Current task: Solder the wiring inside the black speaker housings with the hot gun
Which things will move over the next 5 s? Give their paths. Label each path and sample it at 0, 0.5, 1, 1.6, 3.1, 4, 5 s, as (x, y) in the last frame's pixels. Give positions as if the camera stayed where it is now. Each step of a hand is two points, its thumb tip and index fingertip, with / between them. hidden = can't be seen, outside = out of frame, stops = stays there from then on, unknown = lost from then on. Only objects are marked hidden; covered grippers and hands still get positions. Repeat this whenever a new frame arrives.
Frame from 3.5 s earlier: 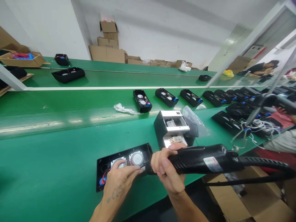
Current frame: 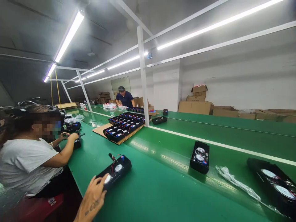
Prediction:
black speaker housing: (113, 173) outside outside outside outside outside outside
left hand: (104, 188)/(108, 177) outside outside outside outside outside outside

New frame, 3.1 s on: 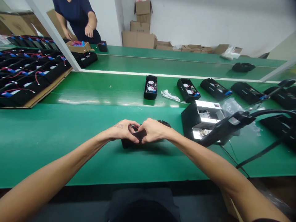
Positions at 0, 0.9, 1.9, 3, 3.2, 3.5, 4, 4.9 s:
black corded electric screwdriver (hot gun): (224, 129) (224, 129) (280, 137) (204, 140) (241, 141) (290, 144) outside (194, 135)
black speaker housing: (145, 134) (146, 135) (148, 141) (154, 142) stops
left hand: (138, 143)/(141, 130) (138, 144)/(139, 137) (145, 152)/(144, 148) (153, 150)/(153, 152) (153, 149)/(153, 151) (151, 149)/(151, 150) (149, 149)/(149, 150) (149, 151)/(152, 147)
right hand: (143, 142)/(139, 138) (143, 144)/(139, 138) (248, 123)/(259, 124) (182, 137)/(186, 132) (203, 134)/(212, 127) (249, 131)/(263, 122) (269, 125)/(286, 129) (162, 137)/(169, 126)

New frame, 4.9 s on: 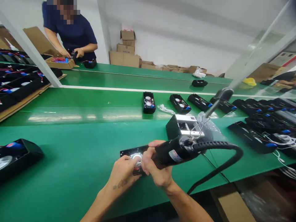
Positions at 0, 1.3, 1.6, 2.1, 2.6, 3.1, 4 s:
black corded electric screwdriver (hot gun): (172, 152) (180, 151) (202, 152) (225, 140) (181, 154) (163, 152) (249, 147)
right hand: (144, 157)/(150, 145) (151, 155)/(157, 146) (176, 152)/(182, 139) (202, 132)/(211, 134) (152, 157)/(157, 147) (138, 158)/(144, 152) (221, 135)/(233, 133)

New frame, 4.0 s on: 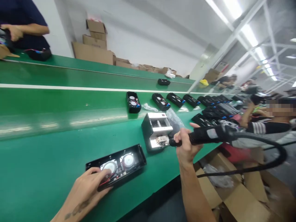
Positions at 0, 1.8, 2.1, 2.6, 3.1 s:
black corded electric screwdriver (hot gun): (200, 136) (154, 160) (195, 145) (176, 136) (174, 136)
black speaker housing: (117, 166) (116, 169) (116, 165) (111, 165) (109, 107)
left hand: (108, 181)/(109, 175) (125, 175)/(123, 175) (125, 164)/(129, 165) (131, 160)/(131, 166) (160, 128)/(160, 130)
right hand: (182, 129)/(191, 126) (132, 165)/(138, 160) (173, 140)/(177, 138) (166, 147)/(174, 138) (150, 177)/(152, 164)

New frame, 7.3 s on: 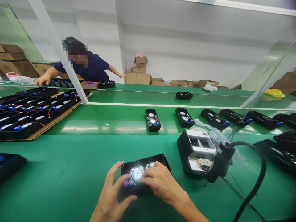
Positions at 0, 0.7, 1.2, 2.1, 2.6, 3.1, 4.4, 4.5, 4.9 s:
black corded electric screwdriver (hot gun): (219, 162) (219, 162) (219, 162) (221, 160) (236, 171) (239, 161) (205, 179) (203, 180) (247, 159)
black speaker housing: (146, 173) (147, 172) (145, 163) (146, 171) (143, 172) (161, 174) (156, 173) (155, 173) (152, 172)
left hand: (130, 189)/(128, 175) (138, 184)/(137, 182) (138, 172)/(133, 163) (131, 180)/(133, 182) (132, 180)/(131, 180) (147, 183)/(150, 184) unknown
right hand: (143, 178)/(140, 181) (147, 187)/(141, 182) (140, 171)/(140, 167) (207, 164)/(226, 158) (222, 162)/(225, 161) (212, 154)/(219, 153) unknown

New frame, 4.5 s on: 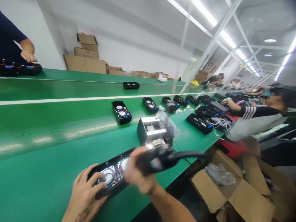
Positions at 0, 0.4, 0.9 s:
black corded electric screwdriver (hot gun): (152, 162) (179, 131) (159, 154)
black speaker housing: (113, 173) (104, 177) (105, 179)
left hand: (104, 188)/(103, 187) (119, 186)/(113, 177) (118, 183)/(118, 185)
right hand: (121, 163)/(121, 156) (164, 130)/(170, 129) (137, 158)/(141, 150)

